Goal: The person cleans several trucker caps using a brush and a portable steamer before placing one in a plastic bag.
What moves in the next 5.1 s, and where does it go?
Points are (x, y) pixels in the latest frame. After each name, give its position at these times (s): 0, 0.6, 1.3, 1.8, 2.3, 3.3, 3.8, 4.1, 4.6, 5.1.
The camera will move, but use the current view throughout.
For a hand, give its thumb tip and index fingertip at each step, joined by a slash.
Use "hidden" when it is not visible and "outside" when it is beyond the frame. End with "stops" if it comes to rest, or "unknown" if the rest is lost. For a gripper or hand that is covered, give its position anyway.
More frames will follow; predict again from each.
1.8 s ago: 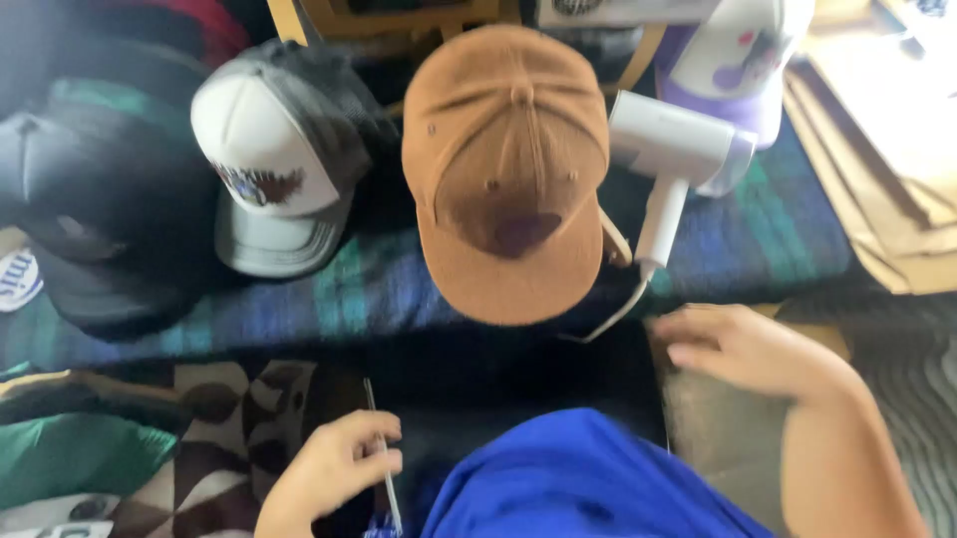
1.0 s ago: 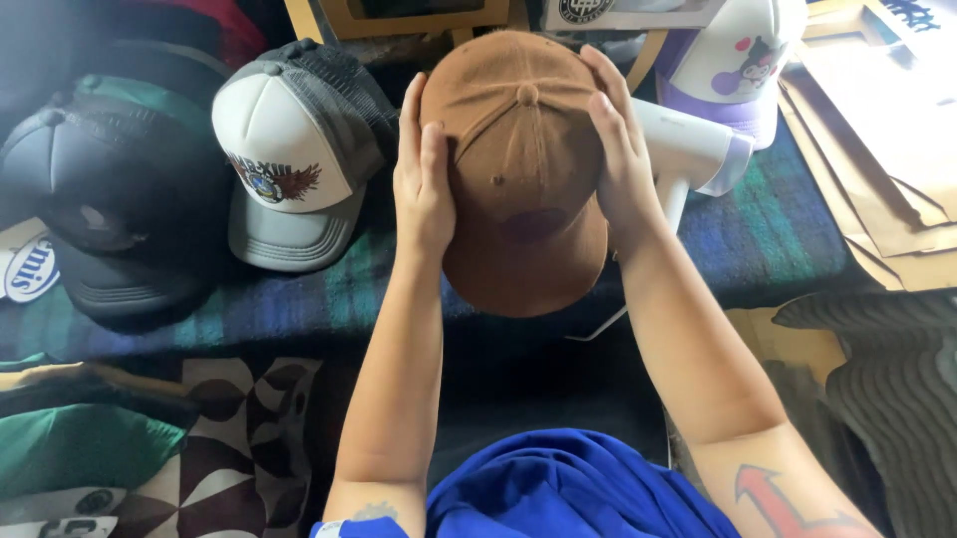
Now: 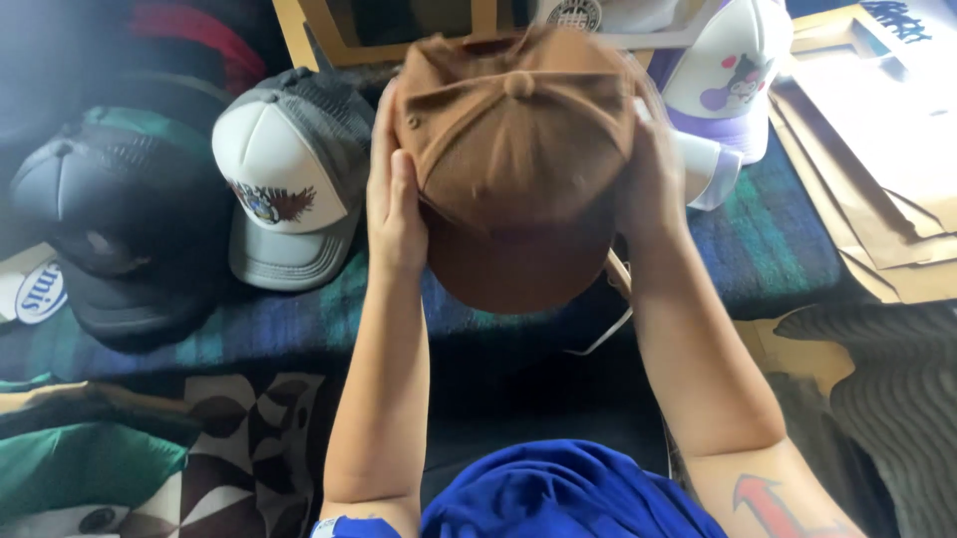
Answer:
brown baseball cap: (517, 167) (534, 326) (516, 219) (523, 218) (523, 217) (517, 232) (522, 218) (521, 217) (535, 225) (569, 193)
white handheld steamer: (703, 173) (703, 173) (703, 173) (703, 173) (690, 153) (698, 146) (690, 179) (664, 217) (702, 188) (724, 151)
left hand: (398, 155)/(393, 86) (394, 284)/(407, 276) (507, 168)/(513, 130) (477, 154)/(492, 128) (476, 157)/(493, 128) (470, 161)/(495, 129) (470, 152)/(492, 128) (470, 152)/(492, 126) (539, 154)/(584, 121) (571, 86)/(569, 66)
right hand: (624, 95)/(607, 53) (672, 242)/(656, 242) (583, 112)/(581, 118) (662, 207)/(680, 208) (685, 224)/(697, 201) (654, 257)/(651, 269) (660, 272)/(677, 255) (644, 312)/(686, 257) (653, 282)/(654, 302) (673, 248)/(667, 276)

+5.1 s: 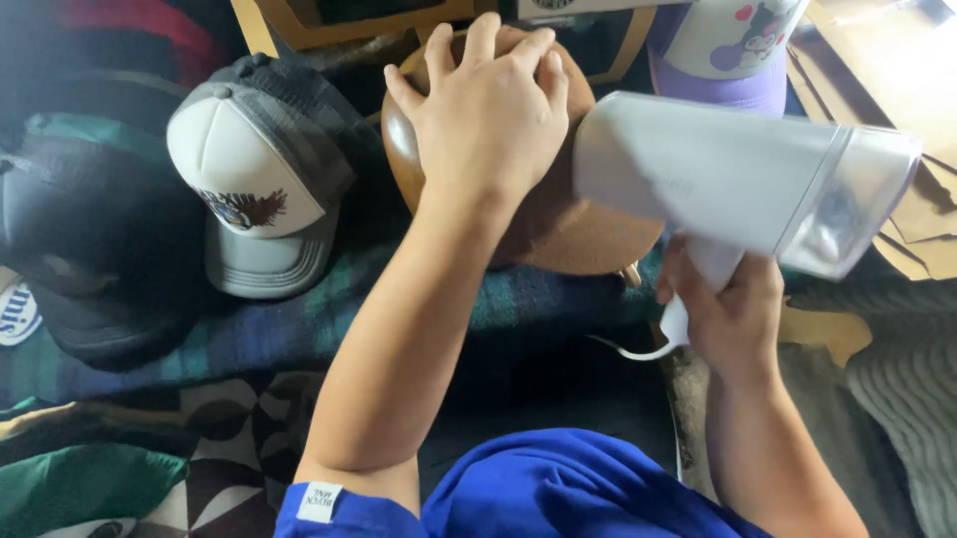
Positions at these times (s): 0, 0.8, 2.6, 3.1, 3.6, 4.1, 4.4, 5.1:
brown baseball cap: (561, 179) (517, 174) (527, 163) (539, 166) (555, 163) (553, 152) (548, 159) (581, 247)
white handheld steamer: (736, 187) (720, 200) (700, 262) (735, 113) (692, 122) (698, 141) stops
left hand: (553, 65)/(552, 38) (527, 45)/(548, 26) (560, 72)/(520, 62) (557, 75)/(536, 26) (563, 89)/(545, 38) (508, 51)/(512, 37) (516, 66)/(514, 66) (495, 313)/(495, 262)
right hand: (677, 244)/(670, 274) (657, 293)/(744, 218) (700, 352)/(698, 311) (707, 178)/(707, 168) (682, 156)/(682, 177) (670, 195)/(674, 158) (659, 169)/(649, 133) (670, 275)/(662, 249)

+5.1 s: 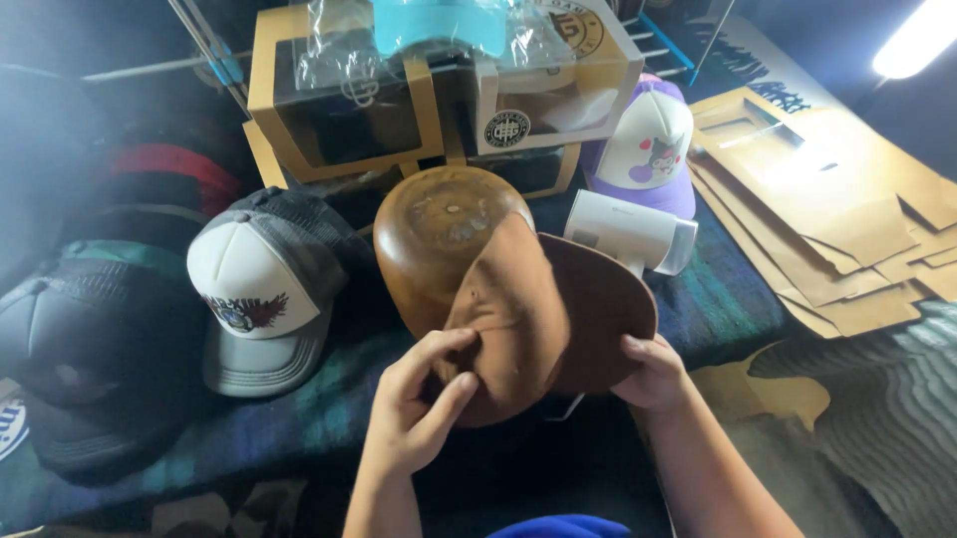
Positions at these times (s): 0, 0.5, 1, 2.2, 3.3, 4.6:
brown baseball cap: (541, 321) (527, 321) (467, 316) (474, 301) stops
left hand: (473, 381)/(471, 337) (425, 382)/(400, 318) (439, 387)/(436, 370) (431, 343)/(432, 366) (428, 346)/(435, 360) (429, 343)/(435, 359)
right hand: (619, 341)/(608, 319) (635, 332)/(612, 311) (578, 363)/(536, 343) (533, 303)/(524, 307) stops

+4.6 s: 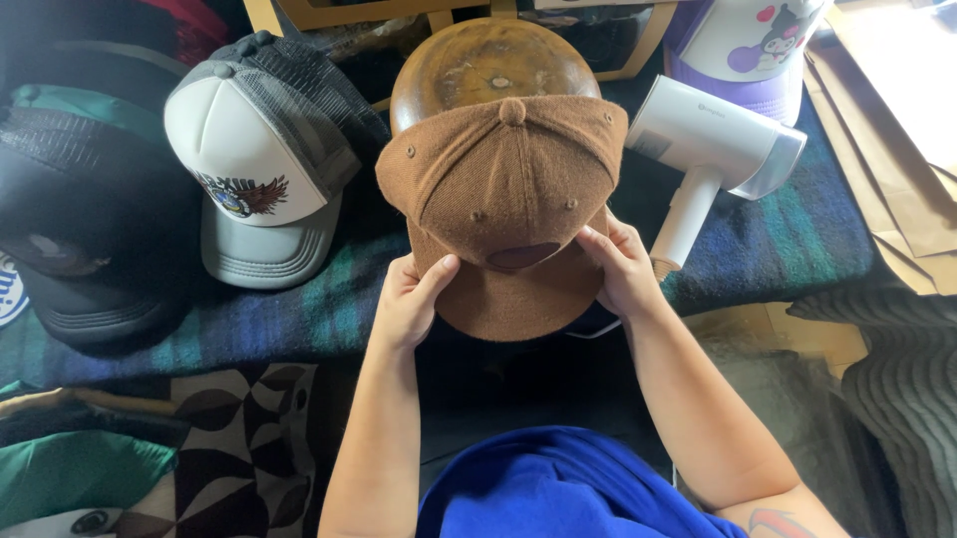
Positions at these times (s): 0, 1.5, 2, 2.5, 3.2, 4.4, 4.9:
brown baseball cap: (505, 215) (505, 216) (505, 215) (504, 217) (503, 217) (670, 218) (694, 182)
left hand: (451, 256)/(456, 274) (450, 259)/(454, 276) (450, 260)/(455, 276) (449, 260)/(453, 276) (448, 260)/(454, 275) (596, 310)/(583, 303) (753, 358)/(767, 354)
right hand: (579, 222)/(564, 224) (578, 223)/(563, 226) (578, 225)/(563, 228) (577, 226)/(564, 229) (579, 225)/(566, 229) (771, 233)/(761, 226) (867, 338)/(878, 312)

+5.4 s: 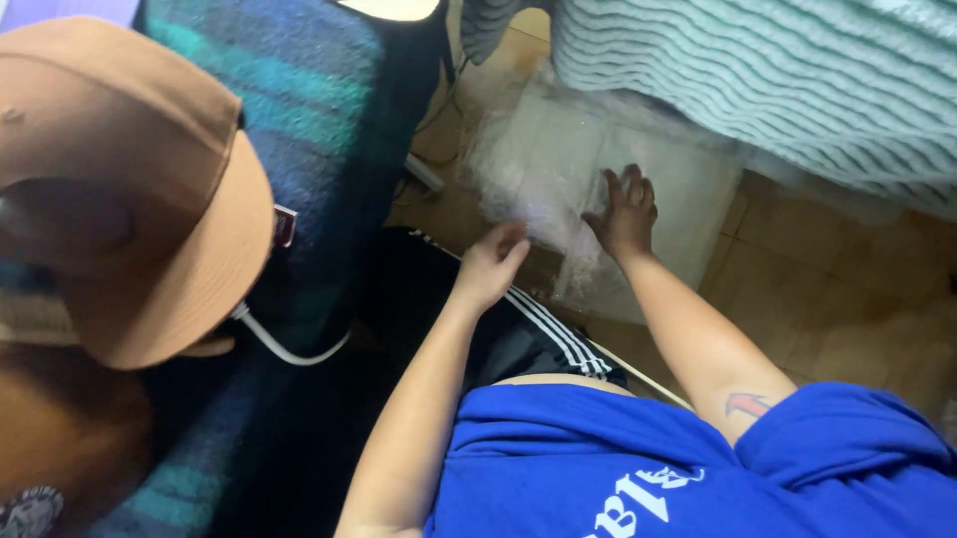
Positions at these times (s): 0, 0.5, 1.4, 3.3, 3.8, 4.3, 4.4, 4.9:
clear plastic bag: (628, 202) (628, 202) (585, 185) hidden hidden hidden (764, 189) (400, 412)
left hand: (524, 242)/(519, 227) (514, 247)/(514, 232) (505, 235)/(467, 205) (512, 223)/(511, 221) (525, 227)/(521, 221) (523, 222)/(531, 202) (515, 238)/(527, 206) outside
right hand: (587, 215)/(610, 173) (584, 197)/(612, 153) (670, 93)/(671, 92) unknown

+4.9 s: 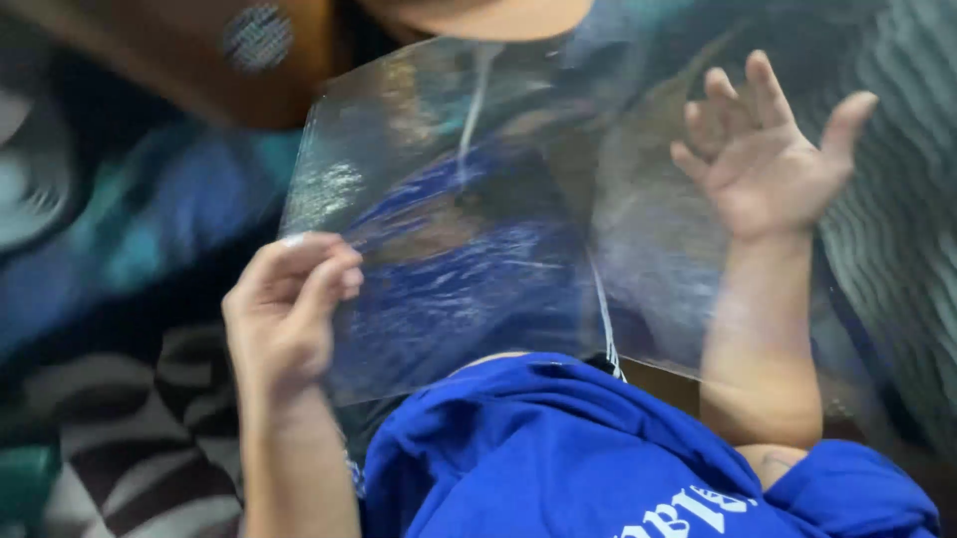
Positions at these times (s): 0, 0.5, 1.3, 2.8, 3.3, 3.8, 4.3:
clear plastic bag: (553, 224) (371, 272) (396, 270) (394, 267) (403, 296) (378, 313) (367, 332)
left hand: (346, 258)/(335, 249) (164, 410)/(127, 390) (146, 357)/(145, 356) (236, 340)/(207, 341) (278, 351)/(253, 341) (222, 386)/(200, 382) (145, 525)/(108, 537)
right hand: (869, 99)/(755, 61) (639, 195)/(630, 171) (625, 144)/(637, 114) (543, 197)/(578, 174) (546, 228)/(554, 216) (575, 216)/(568, 216) (717, 216)/(708, 209)

